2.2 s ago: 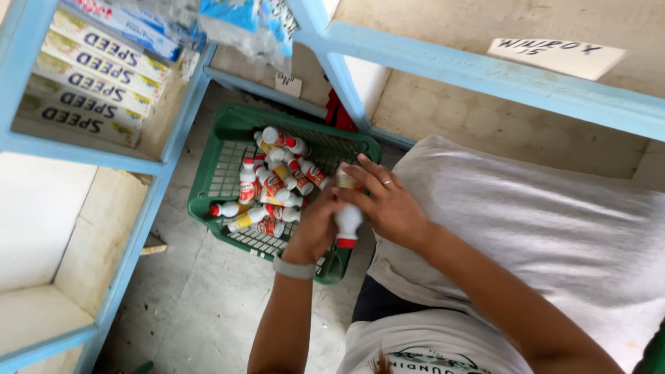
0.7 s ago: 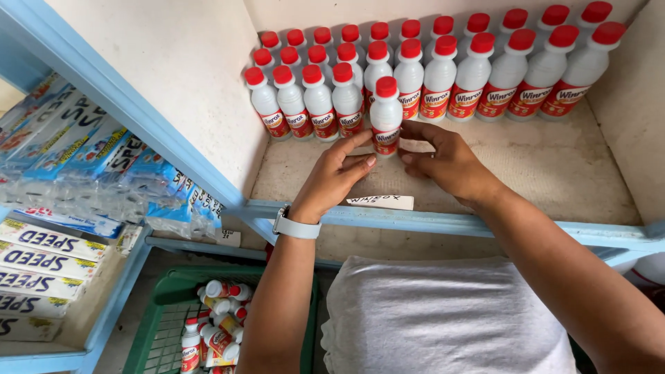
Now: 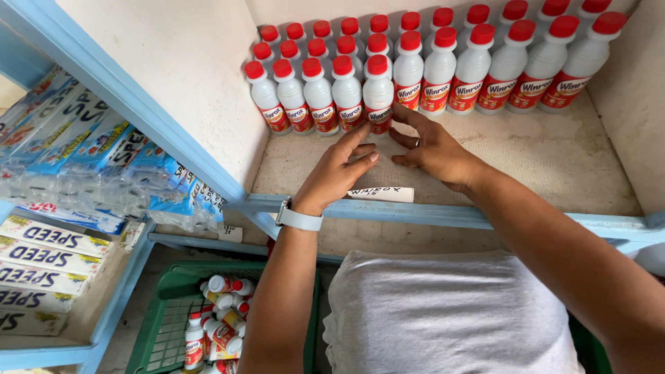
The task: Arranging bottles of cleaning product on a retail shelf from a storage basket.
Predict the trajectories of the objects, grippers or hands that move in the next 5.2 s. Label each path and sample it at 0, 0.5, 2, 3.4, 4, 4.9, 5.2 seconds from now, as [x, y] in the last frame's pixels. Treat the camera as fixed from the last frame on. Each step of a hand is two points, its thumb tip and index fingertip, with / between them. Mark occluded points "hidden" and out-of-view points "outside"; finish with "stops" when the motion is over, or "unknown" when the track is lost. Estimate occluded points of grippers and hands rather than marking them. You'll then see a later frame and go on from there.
small white red-capped Winrox bottle: [378, 96] [379, 100] [379, 99] [389, 78] stops
small white red-capped Winrox bottle: hidden hidden hidden hidden hidden [272, 319] [271, 290]
left hand: [378, 158]/[371, 122] [378, 163]/[371, 127] [378, 161]/[372, 129] [343, 139]/[341, 128] [268, 305]/[264, 296] [277, 322]/[278, 314] [290, 307]/[277, 285]
right hand: [403, 161]/[393, 105] [407, 150]/[393, 111] [407, 155]/[394, 112] [494, 176]/[502, 160] [322, 348]/[307, 348] [320, 342]/[311, 334] [310, 326]/[299, 296]

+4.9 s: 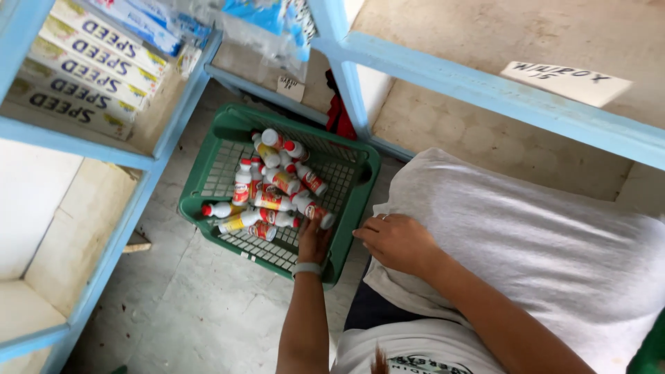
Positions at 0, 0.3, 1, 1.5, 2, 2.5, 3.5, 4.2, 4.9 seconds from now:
small white red-capped Winrox bottle: [312, 210] [327, 183] outside outside outside outside outside stops
left hand: [317, 214]/[317, 207] [343, 205]/[333, 179] outside [613, 2]/outside [595, 9]/[598, 2] [598, 9]/outside [604, 17]/outside stops
right hand: [366, 246]/[358, 236] [370, 231]/[366, 197] [661, 4]/outside [634, 13]/outside outside [662, 7]/outside [659, 5]/outside stops

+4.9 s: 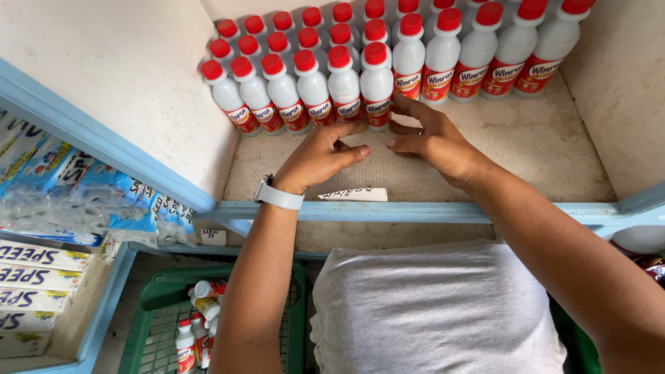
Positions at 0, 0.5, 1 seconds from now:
left hand: [370, 152]/[368, 126] [364, 151]/[369, 132] [272, 330]/[283, 283]
right hand: [389, 144]/[390, 95] [406, 134]/[402, 91] [344, 297]/[318, 296]

